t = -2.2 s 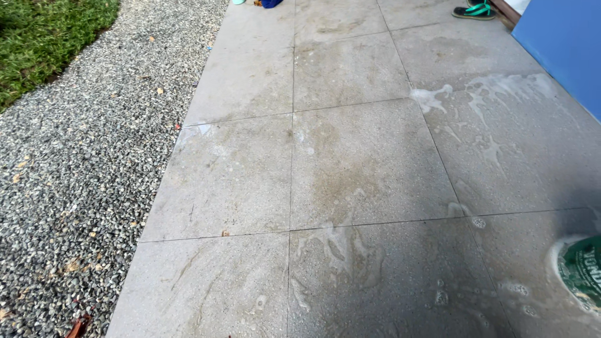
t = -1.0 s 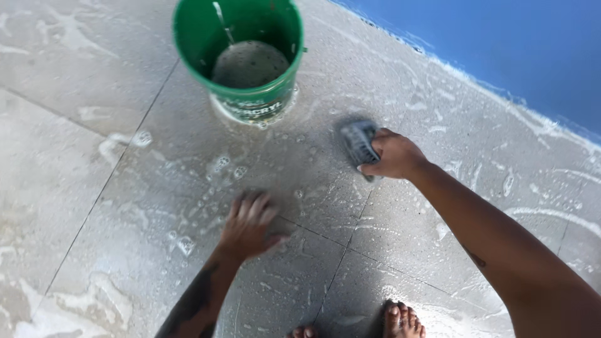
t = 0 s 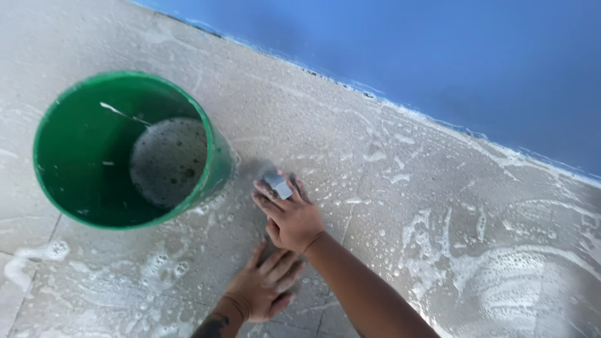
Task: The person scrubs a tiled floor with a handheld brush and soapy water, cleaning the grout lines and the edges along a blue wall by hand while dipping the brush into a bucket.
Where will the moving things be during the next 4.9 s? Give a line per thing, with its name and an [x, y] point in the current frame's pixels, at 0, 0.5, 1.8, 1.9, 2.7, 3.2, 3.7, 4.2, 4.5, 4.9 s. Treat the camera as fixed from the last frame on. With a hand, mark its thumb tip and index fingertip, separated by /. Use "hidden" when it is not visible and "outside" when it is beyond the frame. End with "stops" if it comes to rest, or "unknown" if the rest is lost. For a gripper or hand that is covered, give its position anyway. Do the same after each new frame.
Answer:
gray scrub brush: [278, 186] [287, 196] [581, 263] [585, 260] [471, 229] [470, 223] [445, 212] [426, 152] [579, 215] [423, 140]
left hand: [293, 302]/[302, 268] [294, 296]/[305, 269] [407, 289]/[404, 255] [400, 283]/[396, 255] [398, 274]/[392, 248] [404, 282]/[397, 255] [426, 220]/[434, 199] [413, 159]/[418, 135] [571, 200]/[575, 193] [415, 155]/[411, 130]
right hand: [266, 223]/[252, 202] [293, 239]/[270, 216] [584, 254]/[585, 256] [584, 257]/[589, 257] [463, 254]/[478, 218] [463, 255]/[481, 222] [444, 229]/[453, 194] [431, 172]/[437, 147] [556, 232]/[568, 210] [428, 155]/[437, 130]

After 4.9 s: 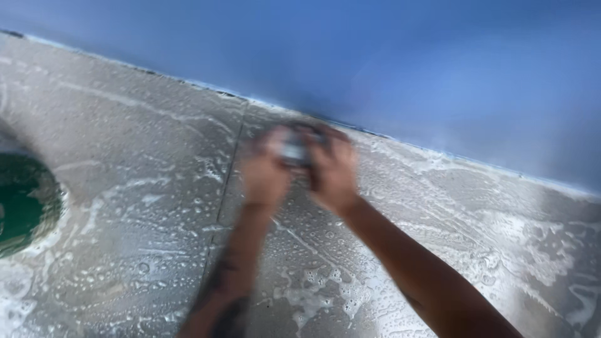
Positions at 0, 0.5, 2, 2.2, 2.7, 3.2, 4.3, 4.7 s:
gray scrub brush: [296, 148] [339, 144] [462, 198] [455, 214] [189, 201] [231, 195] [188, 243] [174, 266]
left hand: [298, 163]/[286, 134] [328, 149]/[323, 136] [445, 195]/[445, 191] [451, 221]/[443, 205] [180, 201]/[191, 183] [233, 198]/[216, 180] [208, 256]/[195, 228] [184, 275]/[167, 252]
right hand: [296, 170]/[303, 138] [346, 172]/[355, 144] [454, 216]/[461, 204] [451, 231]/[457, 214] [186, 231]/[191, 200] [223, 237]/[244, 202] [188, 292]/[203, 243] [200, 306]/[196, 282]

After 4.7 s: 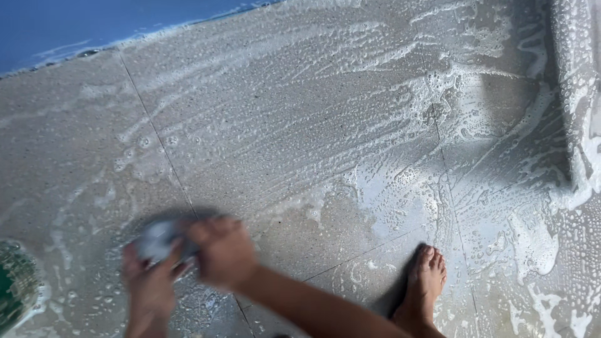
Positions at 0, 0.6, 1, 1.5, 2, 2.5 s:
gray scrub brush: [163, 241] [459, 139] [264, 212] [174, 262] [482, 185] [301, 253]
left hand: [183, 246]/[154, 238] [462, 144]/[443, 125] [277, 224]/[250, 200] [196, 299]/[189, 289] [480, 205]/[464, 202] [306, 291]/[299, 289]
right hand: [208, 255]/[190, 239] [455, 176]/[462, 155] [282, 234]/[282, 217] [201, 287]/[205, 253] [477, 208]/[484, 190] [321, 273]/[319, 258]

